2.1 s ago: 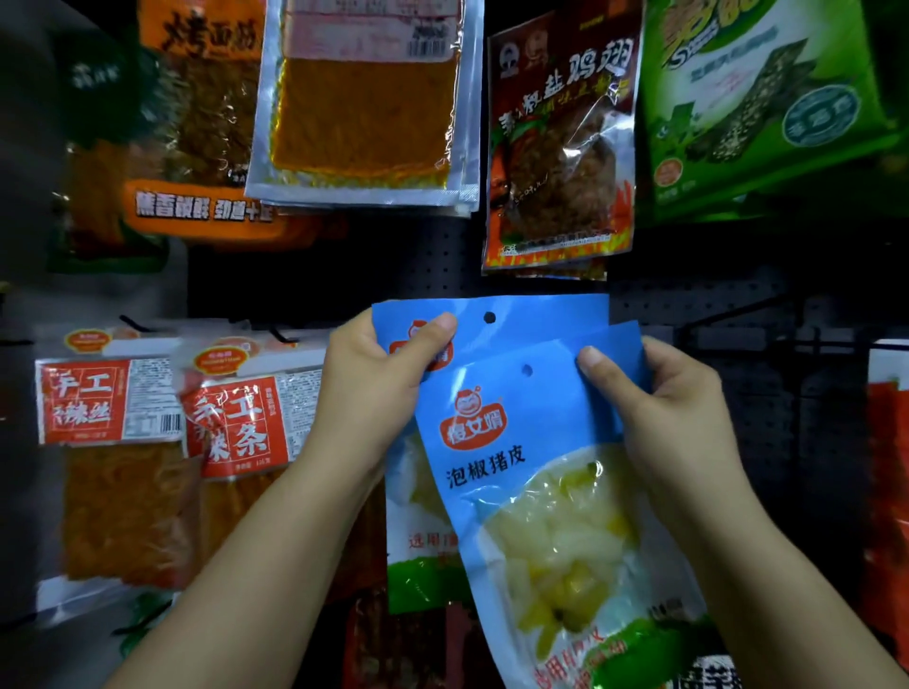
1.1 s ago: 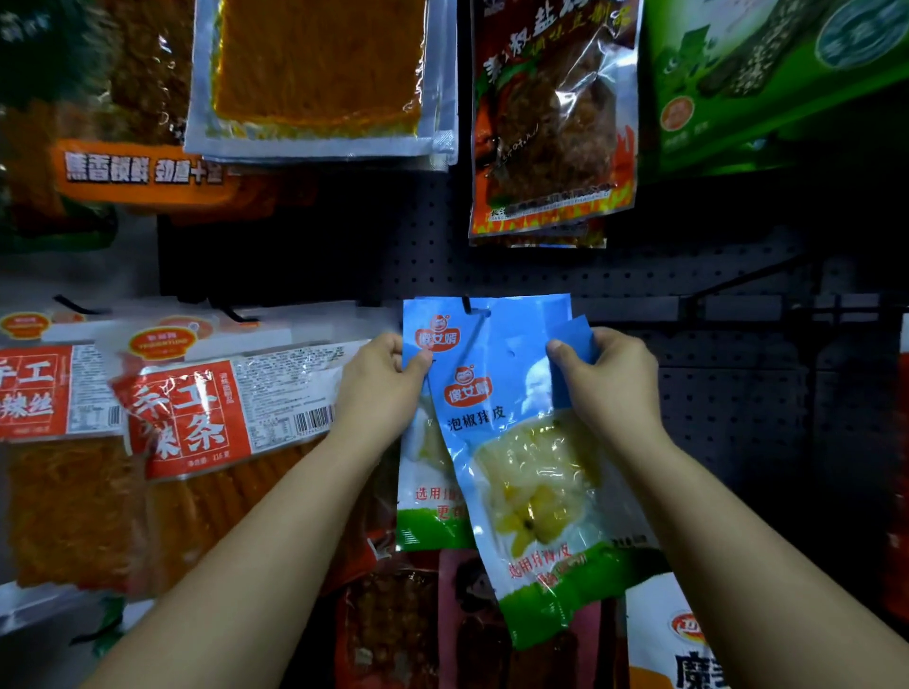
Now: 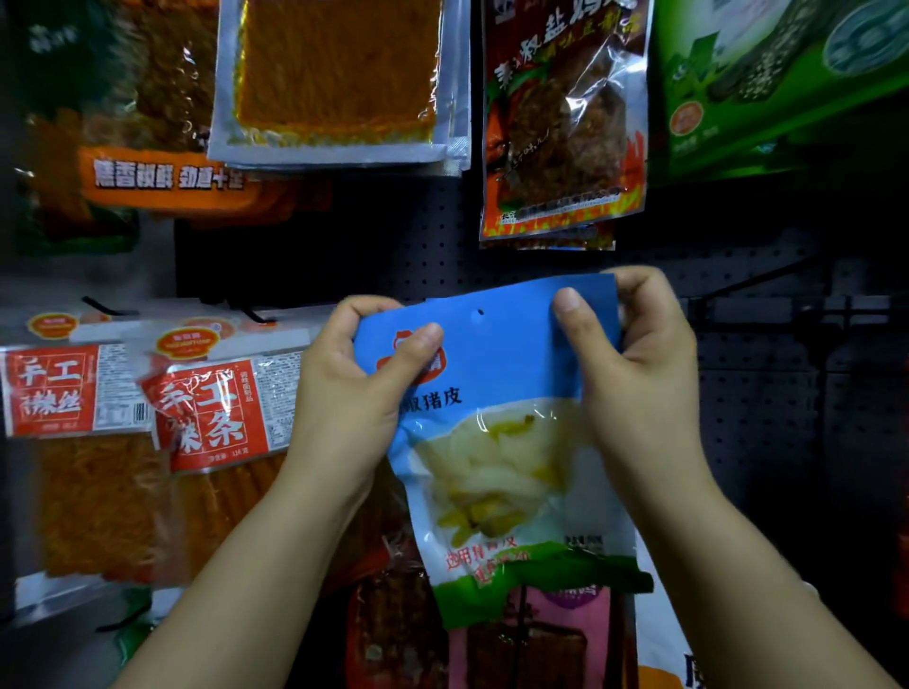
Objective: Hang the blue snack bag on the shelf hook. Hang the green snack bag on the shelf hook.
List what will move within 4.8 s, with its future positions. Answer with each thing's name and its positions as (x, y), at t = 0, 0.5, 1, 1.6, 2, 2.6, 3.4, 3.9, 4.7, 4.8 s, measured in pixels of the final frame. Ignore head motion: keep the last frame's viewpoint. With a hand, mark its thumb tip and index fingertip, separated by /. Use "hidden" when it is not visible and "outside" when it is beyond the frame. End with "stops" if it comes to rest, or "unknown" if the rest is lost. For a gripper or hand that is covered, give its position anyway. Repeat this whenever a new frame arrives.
blue snack bag: (494, 448) (493, 455) (508, 431) (509, 435) (497, 447) stops
left hand: (445, 325)/(416, 321) (431, 298)/(405, 284) (467, 354)/(428, 329) (461, 458)/(420, 420) (424, 605)/(426, 600) outside unknown
right hand: (563, 288)/(577, 302) (550, 285)/(556, 297) (547, 325)/(557, 346) (553, 463)/(576, 477) (551, 604)/(571, 622) unknown

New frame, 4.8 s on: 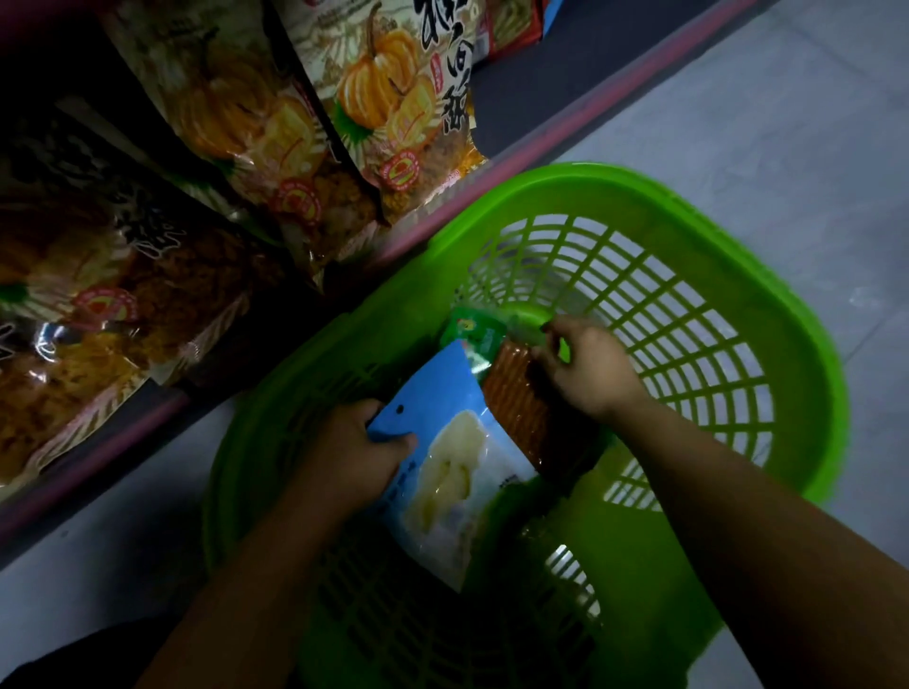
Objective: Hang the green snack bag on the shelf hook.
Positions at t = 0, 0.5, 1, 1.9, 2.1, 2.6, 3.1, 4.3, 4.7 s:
blue snack bag: (454, 469) (408, 529) hidden hidden hidden hidden hidden hidden hidden
green dried tofu snack bag: (528, 398) (587, 366) hidden hidden hidden hidden hidden hidden hidden
left hand: (414, 436)/(407, 423) (392, 505)/(372, 503) unknown
right hand: (538, 341)/(551, 347) (592, 336)/(607, 320) unknown

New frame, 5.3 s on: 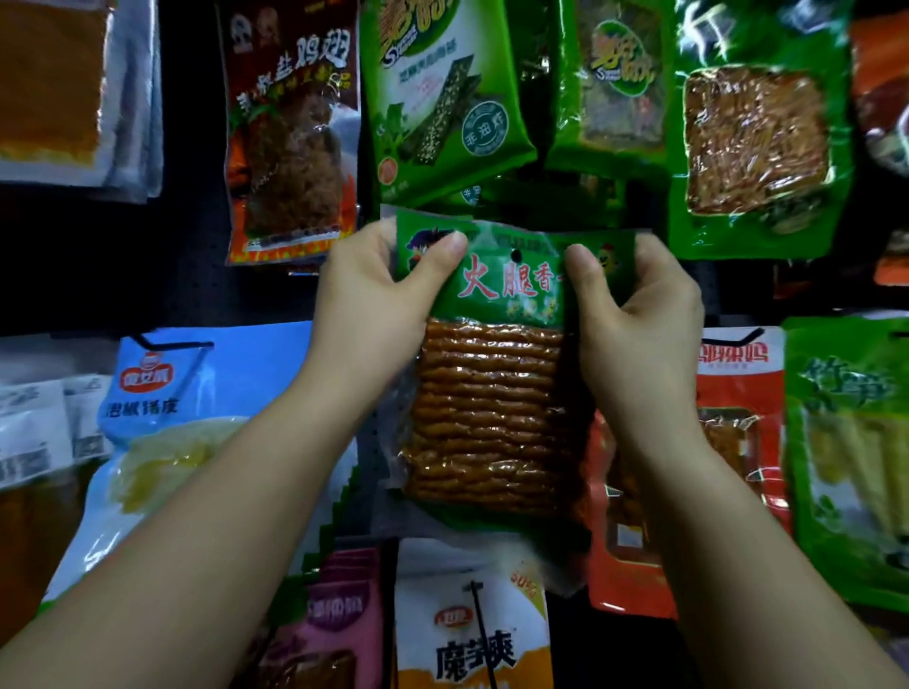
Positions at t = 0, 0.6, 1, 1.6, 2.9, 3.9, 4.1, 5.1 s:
green dried tofu snack bag: (494, 391) (503, 390) (487, 411) (458, 402) (465, 366) stops
left hand: (460, 235)/(474, 246) (450, 236)/(458, 239) (440, 282)/(446, 289) (418, 338)/(426, 360) (428, 673)/(432, 676) unknown
right hand: (574, 240)/(579, 269) (550, 239)/(586, 276) (535, 286)/(548, 274) (502, 336)/(485, 376) outside unknown

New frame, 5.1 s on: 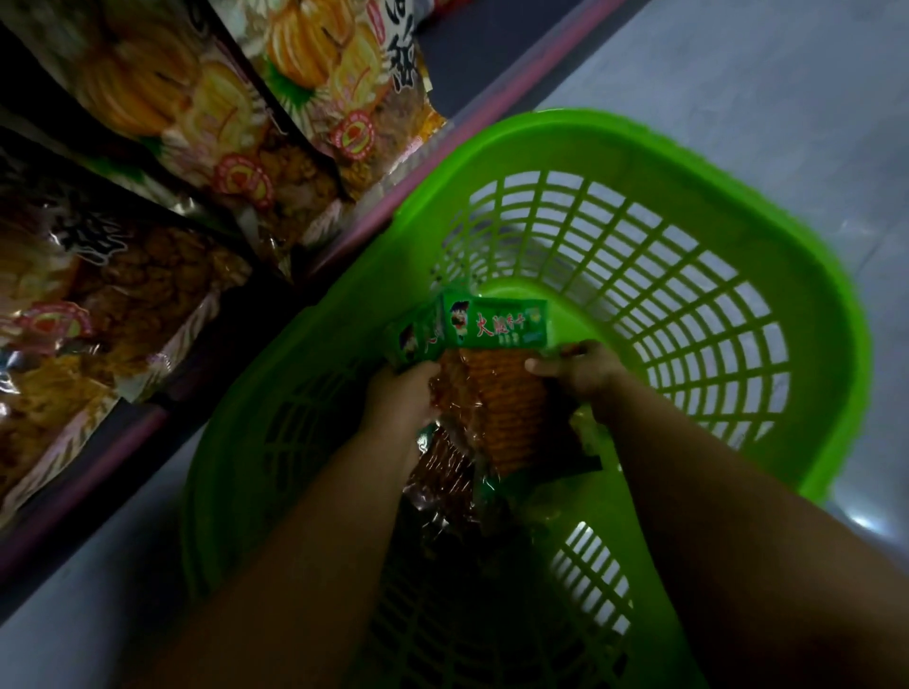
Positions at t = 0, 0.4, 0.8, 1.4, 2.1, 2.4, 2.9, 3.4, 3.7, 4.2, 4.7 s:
green dried tofu snack bag: (443, 440) (446, 454) (438, 443) (197, 533) hidden hidden hidden hidden hidden hidden hidden
left hand: (441, 364)/(441, 364) (433, 372)/(426, 366) (408, 376)/(402, 384) (84, 558)/(157, 556) unknown
right hand: (522, 364)/(545, 356) (467, 341)/(523, 346) (519, 349)/(535, 356) (624, 275)/outside unknown

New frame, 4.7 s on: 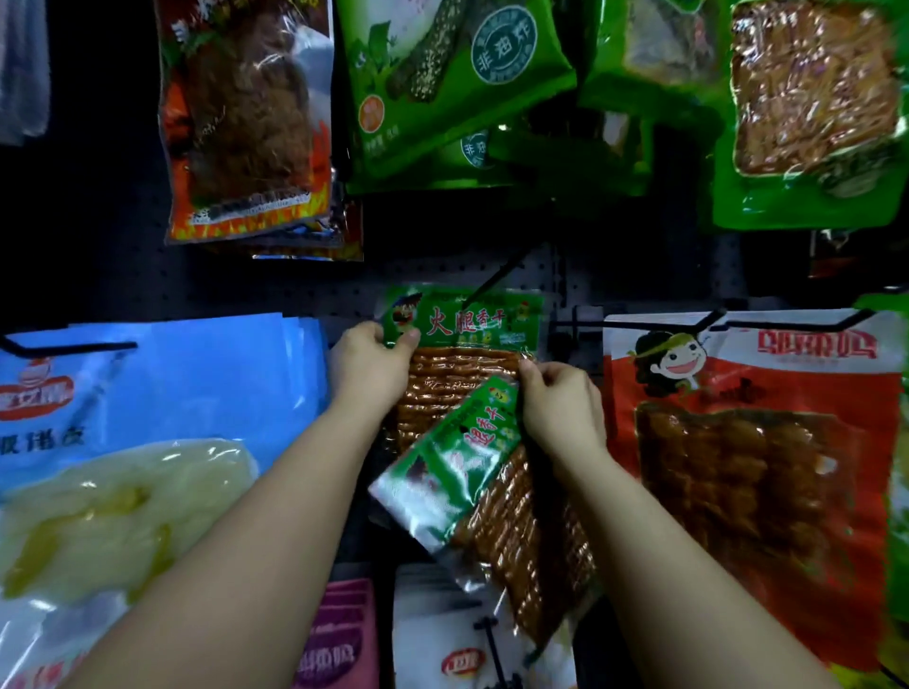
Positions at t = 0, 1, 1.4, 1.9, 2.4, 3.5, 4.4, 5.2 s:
green dried tofu snack bag: (454, 386) (451, 359) hidden hidden hidden hidden hidden hidden
green dried tofu snack bag: (504, 511) (489, 467) (482, 527) (530, 413) (513, 434) (456, 396) hidden hidden
left hand: (413, 321)/(394, 341) (468, 392)/(438, 402) (461, 324)/(454, 325) (519, 134)/(502, 157) (477, 248)/(470, 256) (416, 384)/(410, 403) outside unknown
right hand: (526, 354)/(521, 373) (590, 327)/(571, 374) (573, 306)/(579, 330) (662, 122)/(678, 151) (574, 239)/(590, 234) (514, 376)/(504, 409) outside unknown

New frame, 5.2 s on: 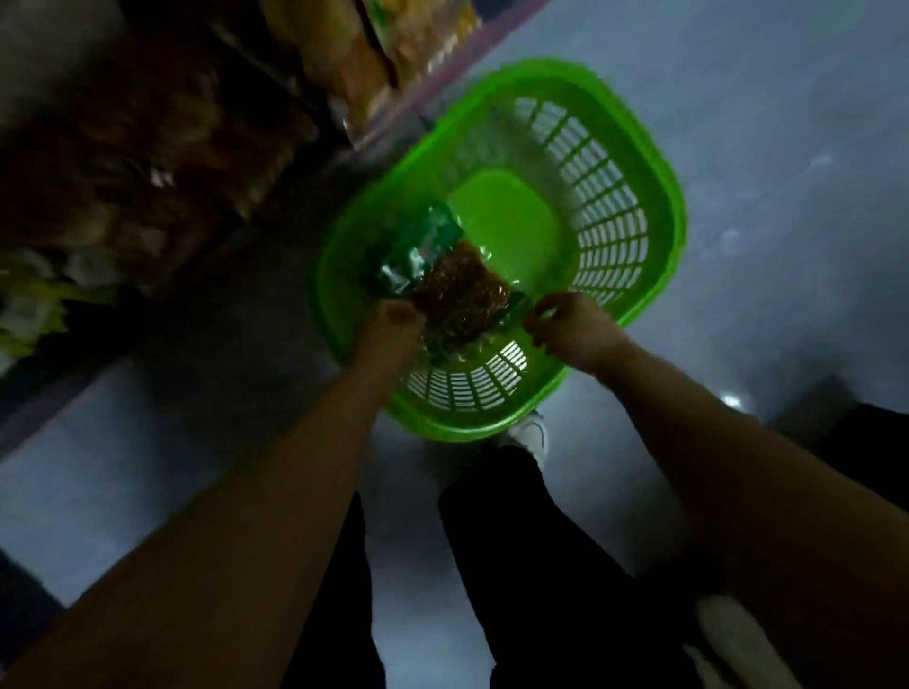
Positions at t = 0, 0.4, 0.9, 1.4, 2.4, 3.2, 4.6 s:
green dried tofu snack bag: (452, 284) (445, 280) (476, 270) (531, 266) hidden hidden hidden
left hand: (417, 327)/(415, 312) (415, 283)/(404, 288) (426, 242)/(423, 241) (445, 267)/(436, 256) unknown
right hand: (518, 317)/(524, 321) (444, 259)/(473, 240) (493, 247)/(512, 243) (550, 230)/(563, 235) unknown

